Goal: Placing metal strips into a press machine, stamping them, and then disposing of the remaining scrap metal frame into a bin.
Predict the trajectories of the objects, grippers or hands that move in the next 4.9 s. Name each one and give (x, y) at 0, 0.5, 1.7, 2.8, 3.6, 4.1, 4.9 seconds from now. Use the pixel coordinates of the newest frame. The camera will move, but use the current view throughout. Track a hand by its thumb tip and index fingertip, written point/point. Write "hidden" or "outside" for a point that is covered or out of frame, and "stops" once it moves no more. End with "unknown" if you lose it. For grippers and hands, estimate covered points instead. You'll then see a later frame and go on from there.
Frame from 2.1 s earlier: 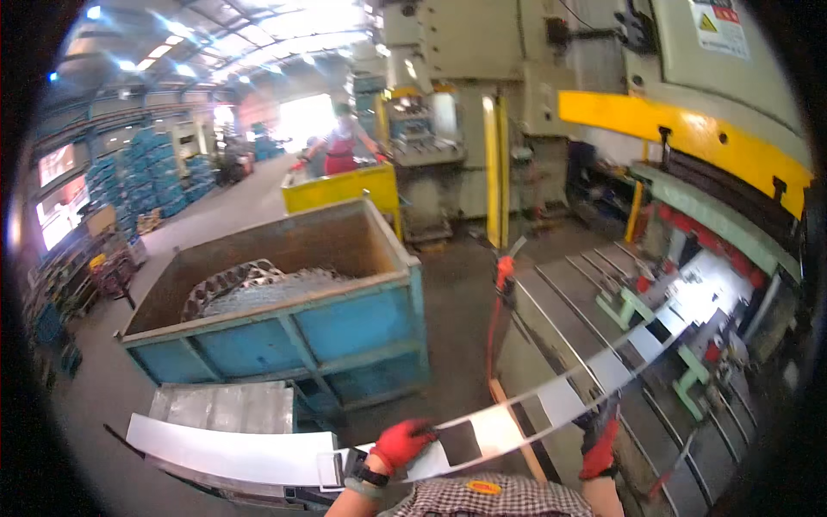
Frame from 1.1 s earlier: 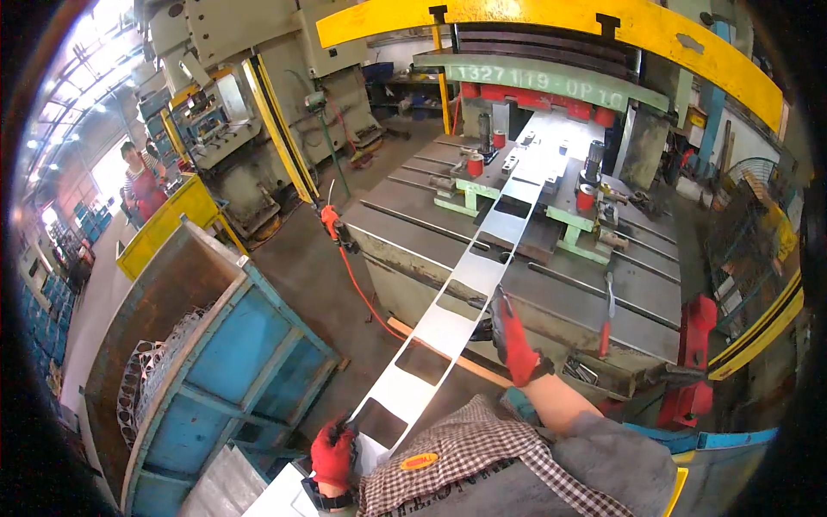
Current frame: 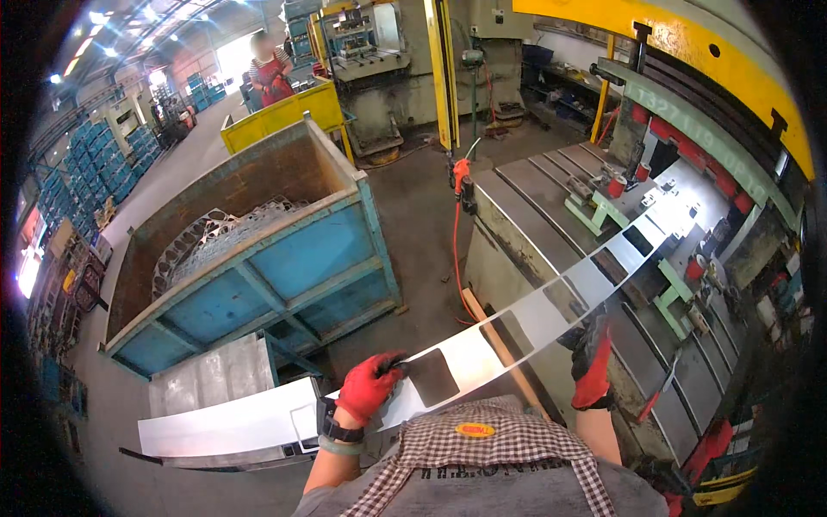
punched metal strip: (538, 318) (538, 316) (587, 278) (597, 275) (562, 310) (559, 310) (569, 296)
left hand: (400, 372)/(401, 354) (398, 371)/(400, 354) (426, 358)/(430, 347) (431, 363)/(434, 349) (440, 361)/(439, 349) (433, 364)/(435, 353) (466, 344)/(469, 337)
right hand: (605, 318)/(593, 308) (602, 320)/(586, 314) (583, 309)/(594, 301) (600, 300)/(605, 292) (617, 291)/(614, 280) (611, 303)/(609, 295) (626, 357)/(641, 342)

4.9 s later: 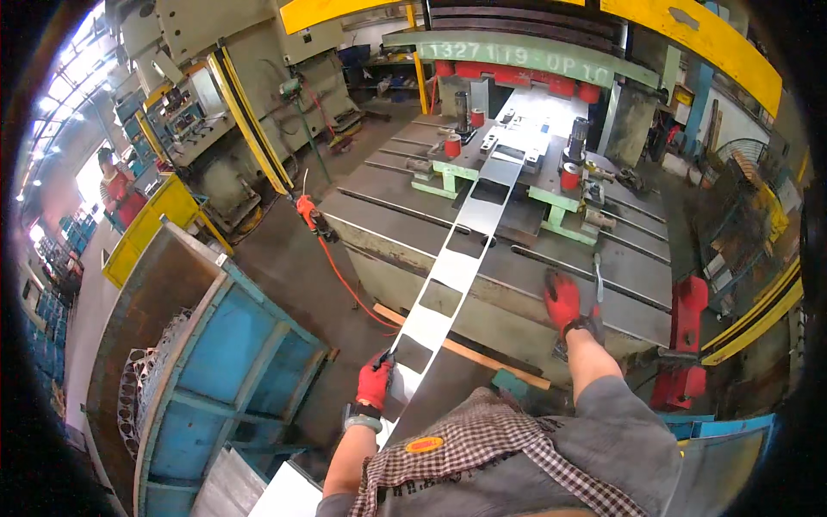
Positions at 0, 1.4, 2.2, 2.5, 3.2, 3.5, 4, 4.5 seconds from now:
punched metal strip: (456, 269) (466, 236) (444, 288) (465, 250) (464, 243) (465, 237) (467, 232) (465, 230)
left hand: (388, 362)/(388, 353) (387, 332)/(384, 322) (395, 330)/(392, 319) (404, 342)/(402, 331) (416, 284)/(417, 279) (418, 274)/(419, 268) (422, 263)/(419, 261) (421, 261)/(416, 259)

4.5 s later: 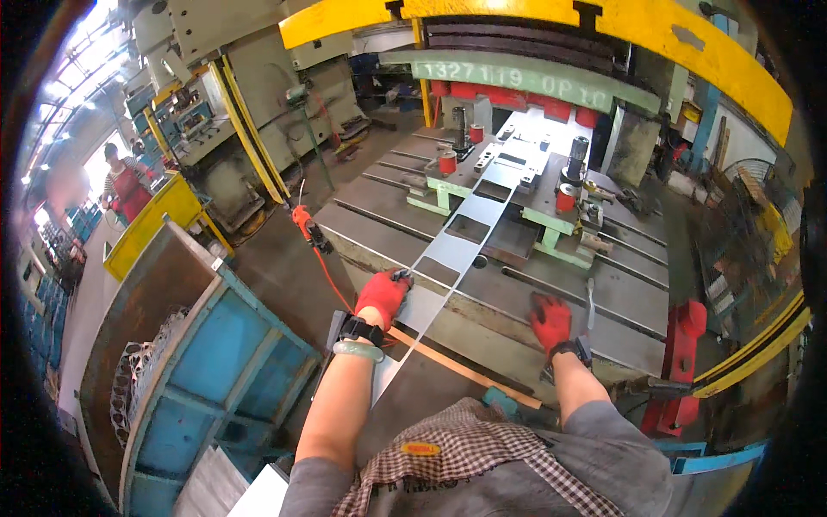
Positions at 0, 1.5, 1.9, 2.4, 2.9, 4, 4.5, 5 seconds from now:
punched metal strip: (452, 251) (476, 218) (480, 211) (481, 209) (480, 222) (486, 220) (478, 224) (476, 242)
left hand: (406, 280)/(402, 278) (443, 241)/(439, 243) (448, 228)/(439, 232) (450, 232)/(440, 231) (451, 236)/(451, 232) (460, 248)/(456, 251) (366, 373)/(368, 366) (422, 354)/(432, 342)
right hand: (533, 314)/(539, 297) (532, 316)/(539, 297) (535, 317)/(540, 297) (534, 316)/(540, 298) (540, 308)/(541, 292) (478, 315)/(472, 318) (445, 301)/(437, 308) (469, 273)/(451, 281)

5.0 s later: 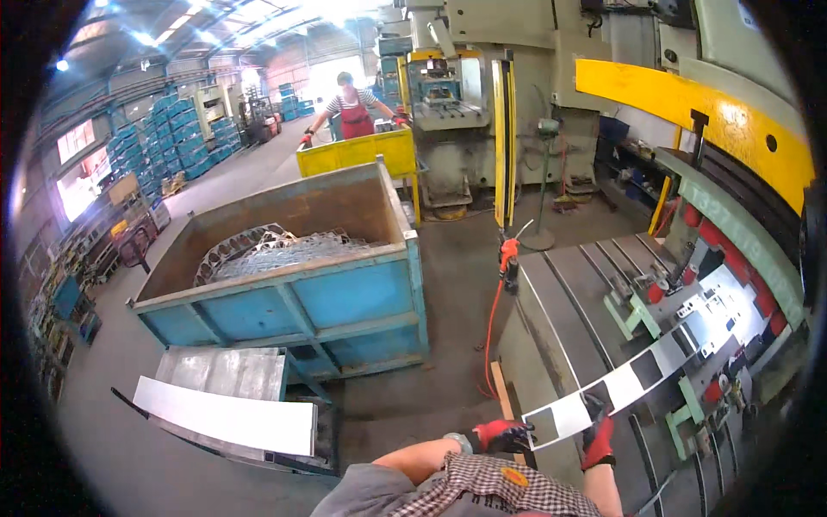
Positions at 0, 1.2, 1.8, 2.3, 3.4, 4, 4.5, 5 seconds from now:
punched metal strip: (633, 377) (627, 378) (666, 355) (659, 348) (636, 335) (637, 370) (615, 377) (636, 388)
left hand: (519, 435)/(534, 431) (531, 435)/(540, 430) (572, 392)/(583, 394) (558, 390)/(573, 384) (532, 388)/(551, 409) (576, 402)/(582, 399) (490, 400)/(512, 400) (531, 432)/(548, 432)
right hand: (607, 399)/(588, 394) (619, 451)/(629, 441) (612, 451)/(622, 439) (610, 451)/(621, 439) (632, 443)/(628, 438) (638, 386)/(619, 382) (667, 365)/(653, 366) (686, 367)/(678, 364)

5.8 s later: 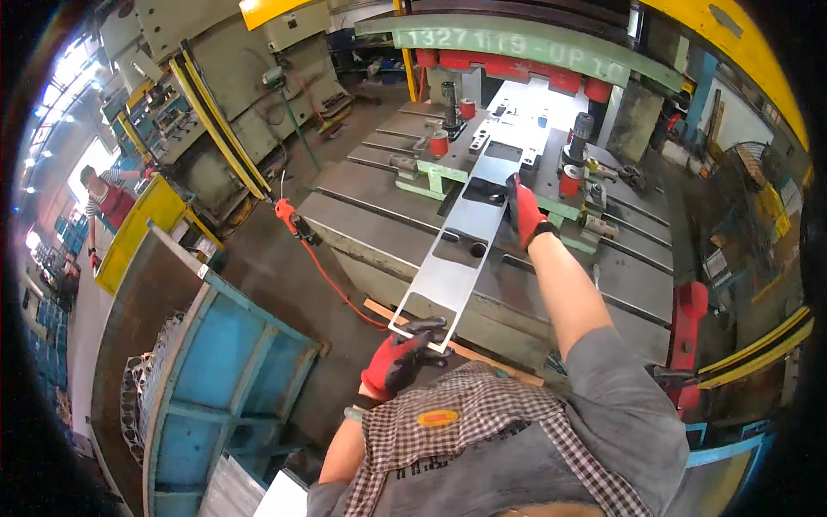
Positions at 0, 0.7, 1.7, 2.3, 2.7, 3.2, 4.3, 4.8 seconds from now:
punched metal strip: (472, 218) (477, 206) (469, 201) (458, 236) (476, 209) (493, 183) (493, 175) (490, 183)
left hand: (424, 338)/(439, 324) (427, 306)/(445, 301) (440, 296)/(456, 285) (435, 290)/(455, 281) (438, 306)/(454, 298) (467, 258)/(484, 259) (471, 226)/(487, 222) (470, 222)/(483, 221)
right hand: (512, 177)/(502, 189) (557, 288)/(567, 274) (564, 294)/(572, 281) (565, 295)/(575, 281) (560, 295)/(569, 281) stops

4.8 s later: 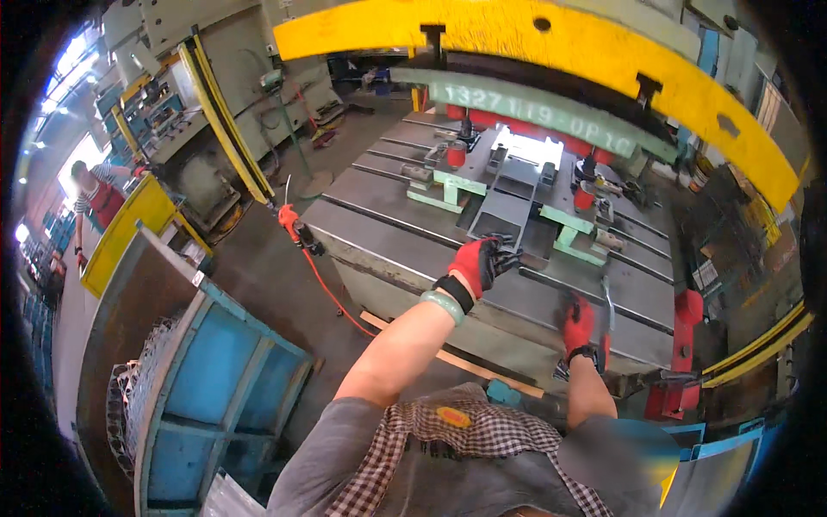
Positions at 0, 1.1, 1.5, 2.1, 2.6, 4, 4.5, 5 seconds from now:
punched metal strip: (513, 196) (523, 168) (524, 163) (526, 176) (521, 170) (526, 148) stops
red-handled metal tongs: (609, 318) (609, 318) (609, 318) (609, 318) (609, 318) (610, 317) (618, 310) (544, 206)
left hand: (492, 235)/(505, 234) (512, 201)/(522, 204) (520, 213)/(515, 212) (523, 222)/(520, 208) (511, 236)/(510, 222) (441, 263)/(458, 267) (352, 423)/(352, 425) (340, 426)/(339, 426)
right hand: (570, 308)/(577, 294) (567, 313)/(574, 297) (567, 315)/(574, 299) (576, 308)/(582, 295) (571, 312)/(580, 298) (601, 344)/(615, 337) (623, 319)/(615, 312) (550, 223)/(545, 223)

